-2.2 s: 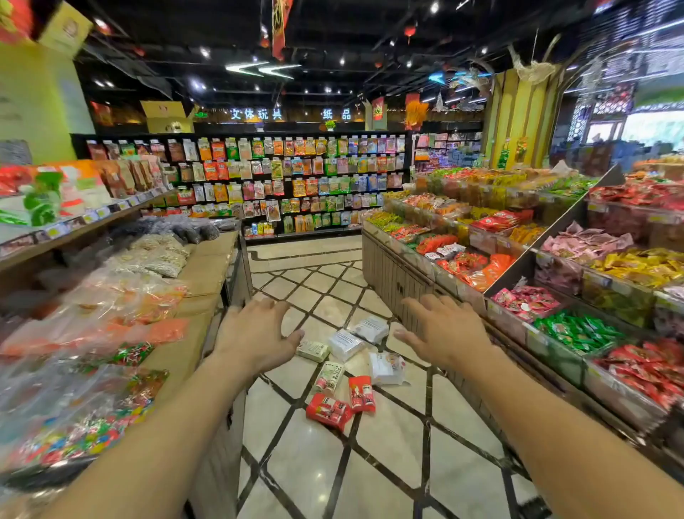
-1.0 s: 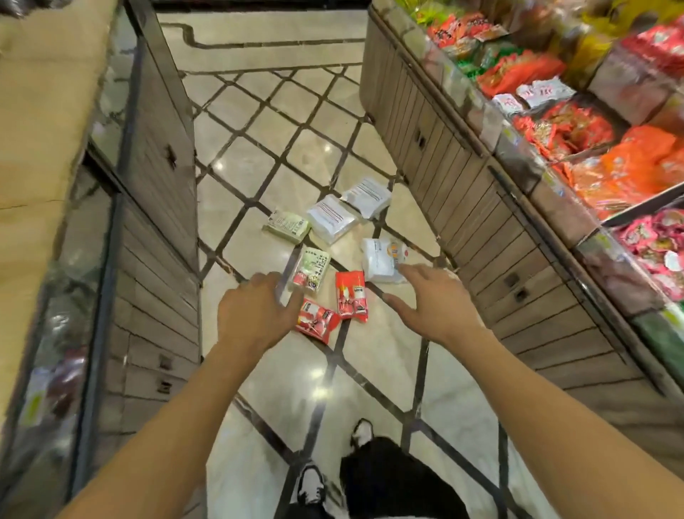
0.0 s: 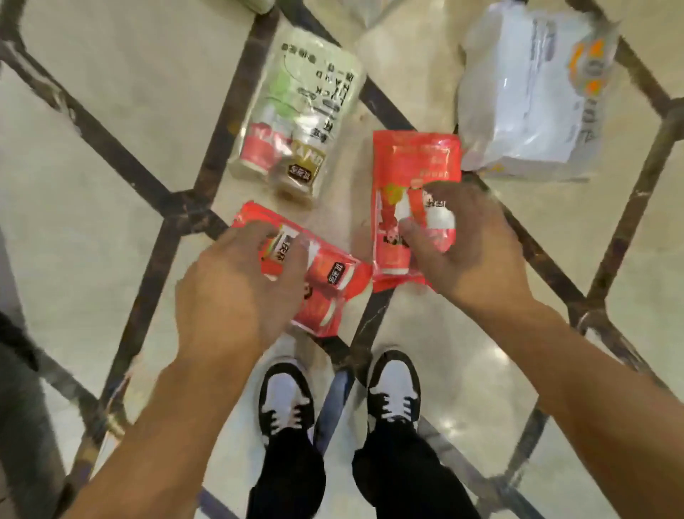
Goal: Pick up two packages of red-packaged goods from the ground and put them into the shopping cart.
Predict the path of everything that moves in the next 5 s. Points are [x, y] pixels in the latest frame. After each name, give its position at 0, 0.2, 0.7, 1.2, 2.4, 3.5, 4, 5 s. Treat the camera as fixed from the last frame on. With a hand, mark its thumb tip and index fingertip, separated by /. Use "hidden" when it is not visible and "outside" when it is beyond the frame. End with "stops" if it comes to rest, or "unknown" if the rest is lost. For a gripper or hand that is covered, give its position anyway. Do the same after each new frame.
red pack of paper cups: [307, 268] [307, 268] [286, 258] [267, 330] hidden hidden hidden outside
red pack of paper cups: [415, 205] [415, 205] [417, 208] [492, 206] hidden hidden hidden outside
left hand: [301, 229]/[282, 228] [287, 270]/[255, 290] [288, 269]/[272, 273] [248, 317]/[224, 297] unknown
right hand: [407, 221]/[427, 193] [398, 225]/[426, 206] [394, 229]/[444, 203] [482, 189]/[546, 154] unknown

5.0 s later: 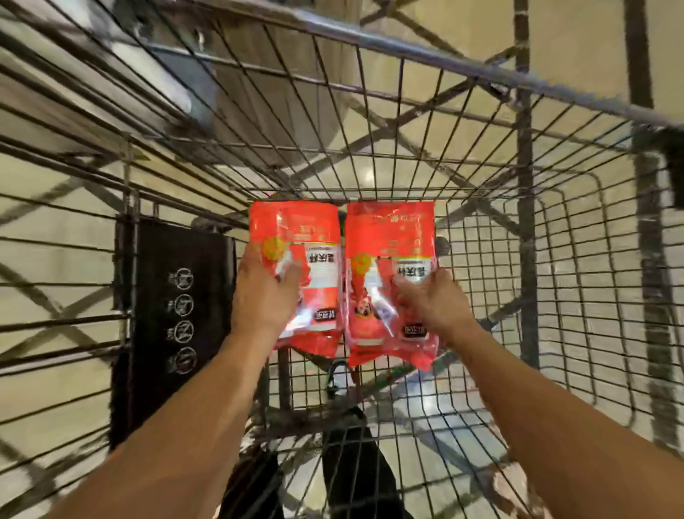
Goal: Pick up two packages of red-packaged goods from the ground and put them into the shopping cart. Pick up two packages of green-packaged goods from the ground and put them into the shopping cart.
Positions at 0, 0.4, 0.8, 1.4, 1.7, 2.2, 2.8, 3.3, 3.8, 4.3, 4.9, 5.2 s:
red pack of paper cups: [298, 275] [293, 290] [293, 290] hidden hidden hidden hidden hidden hidden hidden hidden hidden
red pack of paper cups: [390, 280] [389, 324] stops
left hand: [296, 259]/[266, 247] [58, 155]/[47, 77] unknown
right hand: [389, 274]/[425, 276] [261, 145]/[404, 34] unknown

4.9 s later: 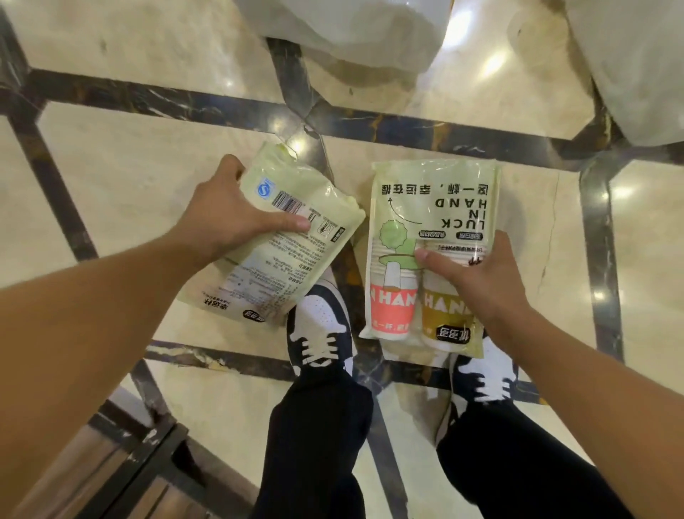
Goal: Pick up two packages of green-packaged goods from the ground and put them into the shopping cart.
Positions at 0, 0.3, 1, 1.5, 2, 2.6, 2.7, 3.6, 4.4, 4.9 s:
pale green pack of paper cups: [276, 238] [274, 210] hidden hidden hidden hidden hidden hidden hidden hidden
pale green pack of paper cups: [431, 255] [516, 229] hidden hidden hidden hidden hidden hidden outside hidden
left hand: [307, 224]/[262, 182] [330, 140]/[254, 85] unknown
right hand: [416, 253]/[464, 232] [522, 199]/[600, 157] unknown

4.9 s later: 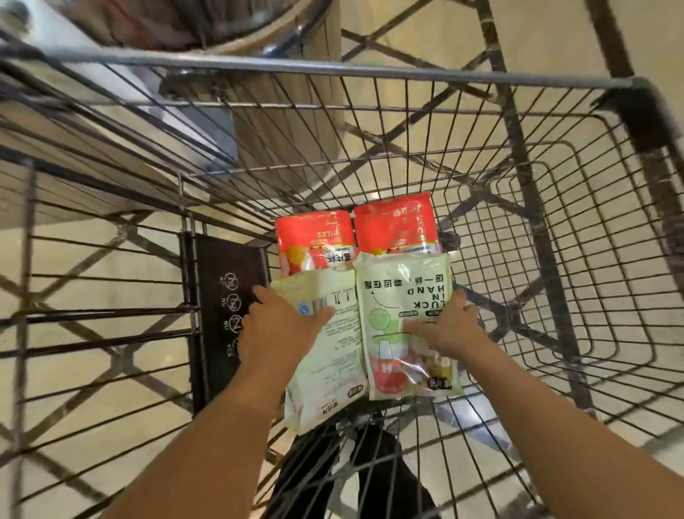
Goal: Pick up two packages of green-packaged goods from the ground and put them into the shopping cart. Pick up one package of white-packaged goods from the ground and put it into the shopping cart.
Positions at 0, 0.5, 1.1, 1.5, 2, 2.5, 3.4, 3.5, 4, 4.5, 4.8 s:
pale green pack of paper cups: [324, 345] [307, 389] stops
pale green pack of paper cups: [407, 325] [393, 354] stops

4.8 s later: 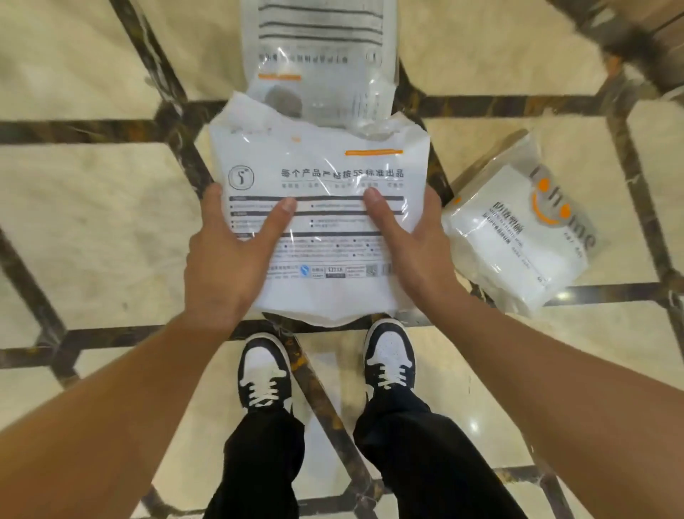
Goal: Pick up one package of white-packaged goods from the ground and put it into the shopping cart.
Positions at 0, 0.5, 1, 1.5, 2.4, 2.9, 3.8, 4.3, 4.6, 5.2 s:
white pack with black printed stripes: [322, 214] hidden hidden hidden hidden hidden hidden hidden outside hidden

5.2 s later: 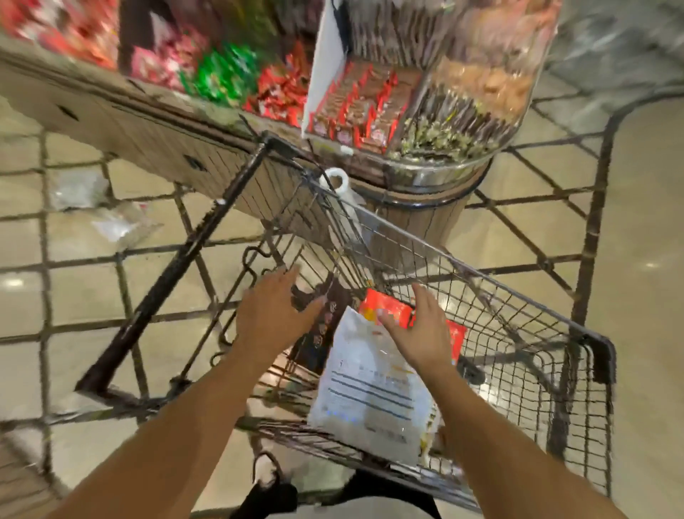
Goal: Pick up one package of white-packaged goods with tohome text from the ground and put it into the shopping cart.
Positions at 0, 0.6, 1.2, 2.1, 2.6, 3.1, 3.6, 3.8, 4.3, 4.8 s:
white tohome pack of plastic bowls: [123, 224] [123, 224] [123, 224] [123, 224] [123, 224] [123, 224] [123, 224] [126, 222] [127, 228] [104, 182]
left hand: [327, 294]/[297, 263] outside outside outside outside outside [105, 202]/[108, 199] [112, 214]/[114, 207] [112, 221]/[113, 219] [82, 170]/[90, 172]
right hand: [376, 308]/[414, 282] outside outside outside outside outside/[26, 105] [106, 208]/[131, 208] [115, 220]/[143, 222] [122, 223]/[147, 228] [102, 175]/[125, 179]

